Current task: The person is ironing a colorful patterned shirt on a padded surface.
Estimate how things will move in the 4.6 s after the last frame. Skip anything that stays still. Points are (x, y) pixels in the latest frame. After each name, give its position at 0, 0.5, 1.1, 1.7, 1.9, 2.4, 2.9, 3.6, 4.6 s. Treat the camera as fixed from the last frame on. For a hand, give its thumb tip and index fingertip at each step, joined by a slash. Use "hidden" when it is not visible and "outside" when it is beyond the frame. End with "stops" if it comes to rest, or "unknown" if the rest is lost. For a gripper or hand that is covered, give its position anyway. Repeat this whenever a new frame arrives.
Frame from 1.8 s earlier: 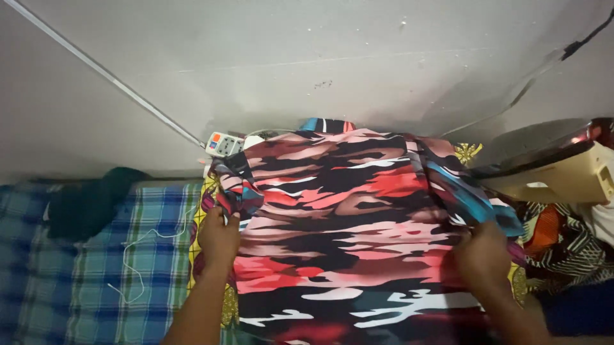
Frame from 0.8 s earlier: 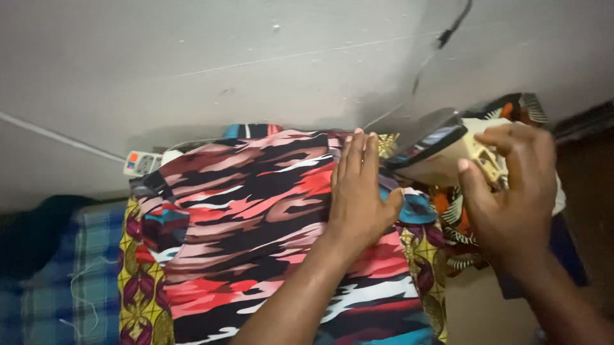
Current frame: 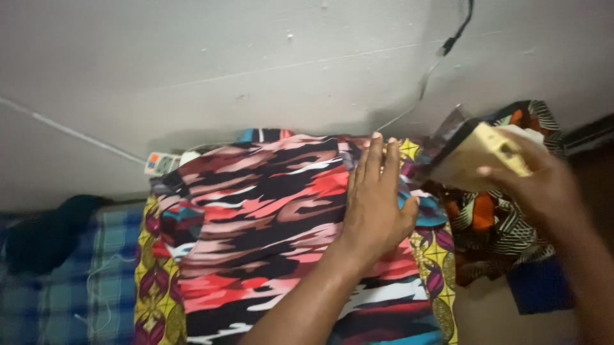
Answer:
colorful patterned shirt: (288, 240) (288, 240) (288, 240) (288, 240) (288, 240) (288, 240) (288, 240) (302, 237) (307, 227)
cream-colored electric iron: (470, 153) (429, 207) (384, 266) (370, 243) (374, 246) (374, 244) (370, 263) (356, 242) (271, 252)
left hand: (415, 201)/(392, 141) (337, 243)/(323, 192) (330, 309)/(333, 295) (359, 338)/(360, 324) (330, 287)/(318, 247) (299, 300)/(301, 227) (285, 266)/(270, 225) (213, 252)/(204, 259) (200, 267)/(196, 274)

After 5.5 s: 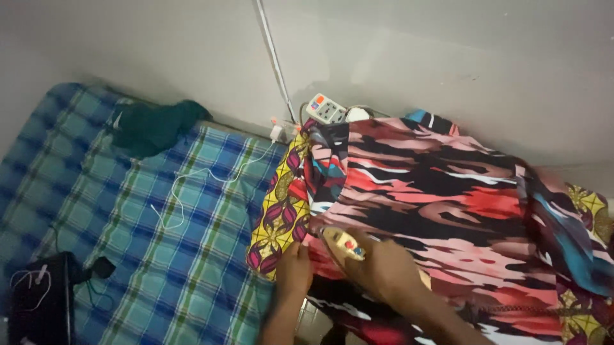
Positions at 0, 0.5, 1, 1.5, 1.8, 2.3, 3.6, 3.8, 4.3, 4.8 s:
colorful patterned shirt: (432, 235) (433, 237) (435, 233) (428, 231) (421, 232) (409, 239) stops
cream-colored electric iron: (363, 259) (359, 268) (359, 278) (390, 285) (412, 296) (455, 305) (583, 341) (568, 340) outside outside
left hand: (305, 244)/(303, 253) (305, 254)/(303, 260) (303, 266)/(305, 269) (303, 262)/(299, 267) (303, 254)/(294, 256) (403, 283)/(384, 246) (450, 291)/(438, 252) (499, 316)/(505, 273) (492, 312)/(490, 272) (557, 301)/(560, 264)
right hand: (349, 260)/(350, 231) (341, 273)/(335, 241) (338, 278)/(336, 252) (368, 288)/(369, 252) (396, 305)/(394, 262) (454, 299)/(465, 267) (578, 316)/(587, 296) (577, 336)/(584, 300) outside outside

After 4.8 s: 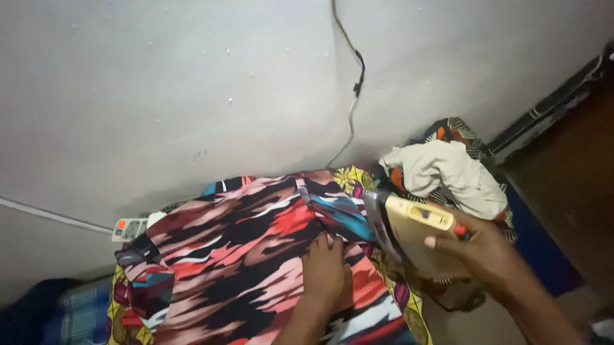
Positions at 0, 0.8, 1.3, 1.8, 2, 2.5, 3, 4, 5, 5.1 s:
colorful patterned shirt: (257, 278) (257, 278) (257, 278) (257, 278) (257, 278) (267, 281) (262, 268) (275, 270) (273, 259) (270, 259)
cream-colored electric iron: (420, 238) (370, 156) (377, 172) (362, 171) stops
left hand: (348, 266)/(336, 237) (312, 272)/(299, 243) (299, 291)/(287, 262) (300, 264)/(287, 232) (276, 271)/(263, 241) (172, 325)/(151, 330) (146, 270)/(137, 269) (169, 285)/(163, 284) (193, 336)/outside (183, 337)/(189, 342)
right hand: (423, 241)/(427, 223) (386, 177)/(391, 147) (398, 193)/(405, 162) (392, 214)/(404, 194) (341, 255)/(345, 238) (341, 265)/(347, 246) (333, 217)/(334, 212) (356, 252)/(370, 233) (378, 289)/(381, 290) (378, 287)/(377, 289)

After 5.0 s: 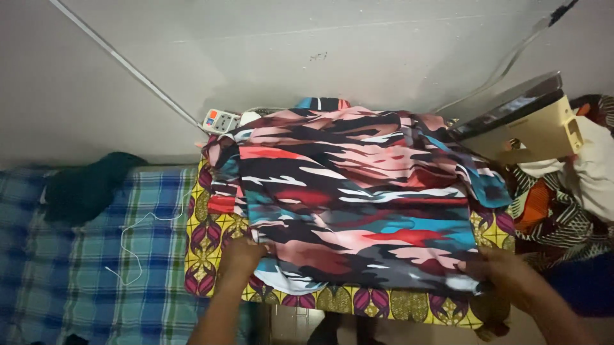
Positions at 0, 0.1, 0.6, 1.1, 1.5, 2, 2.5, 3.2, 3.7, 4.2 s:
colorful patterned shirt: (350, 199) (351, 198) (352, 207) (350, 214) (358, 206) (358, 200) (357, 204) (348, 207) (341, 204) (346, 210)
left hand: (267, 243)/(260, 253) (262, 241)/(265, 247) (262, 262)/(256, 264) (267, 269)/(272, 267) (288, 215)/(295, 216) (338, 231)/(321, 232) (319, 237)/(329, 248) (303, 244)/(295, 225) (244, 254)/(239, 254) (240, 222)/(233, 222)
right hand: (462, 258)/(460, 259) (466, 256)/(458, 257) (480, 272)/(474, 264) (462, 263)/(475, 256) (324, 267)/(342, 244) (348, 263)/(352, 253) (349, 288)/(349, 273) (354, 258)/(343, 230) (313, 320)/(303, 308) (448, 209)/(451, 203)

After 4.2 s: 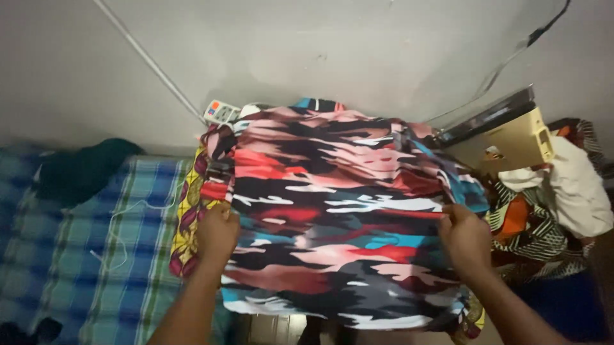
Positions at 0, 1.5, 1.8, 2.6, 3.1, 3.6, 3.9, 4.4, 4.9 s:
colorful patterned shirt: (341, 211) (337, 204) (337, 204) (337, 204) (337, 204) (341, 210) (331, 203) stops
cream-colored electric iron: (497, 137) (497, 137) (497, 137) (527, 151) outside (559, 251) (457, 264) (437, 240) (441, 236)
left hand: (234, 214)/(227, 213) (367, 256)/(364, 213) (369, 261)/(378, 219) (439, 291)/(450, 271) (460, 279)/(453, 263) (457, 303)/(455, 291) (385, 299)/(387, 277) (373, 305)/(383, 281) (370, 305)/(381, 274)
right hand: (441, 218)/(444, 213) (378, 249)/(388, 216) (396, 268)/(400, 232) (534, 175)/(545, 148) outside (564, 245)/(569, 229) (455, 253)/(463, 227) (431, 220)/(443, 203) (435, 217)/(453, 198)

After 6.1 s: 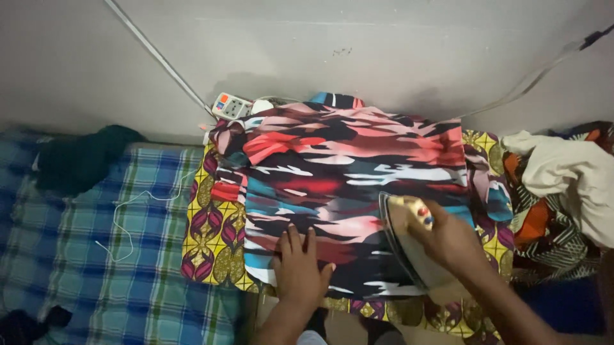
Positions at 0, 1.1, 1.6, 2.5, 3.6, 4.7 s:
colorful patterned shirt: (353, 199) (367, 190) (367, 189) (365, 194) (363, 191) (355, 190)
cream-colored electric iron: (417, 241) (328, 248) (315, 250) (308, 286) (317, 281) (379, 268)
left hand: (332, 267)/(310, 225) (262, 234)/(242, 229) (268, 249)/(255, 244) (257, 245)/(254, 250) (251, 246)/(247, 252) (308, 222)/(292, 193)
right hand: (408, 227)/(420, 200) (314, 249)/(308, 216) (298, 248)/(300, 221) (280, 287)/(280, 264) (298, 292)/(293, 262) (381, 276)/(377, 235)

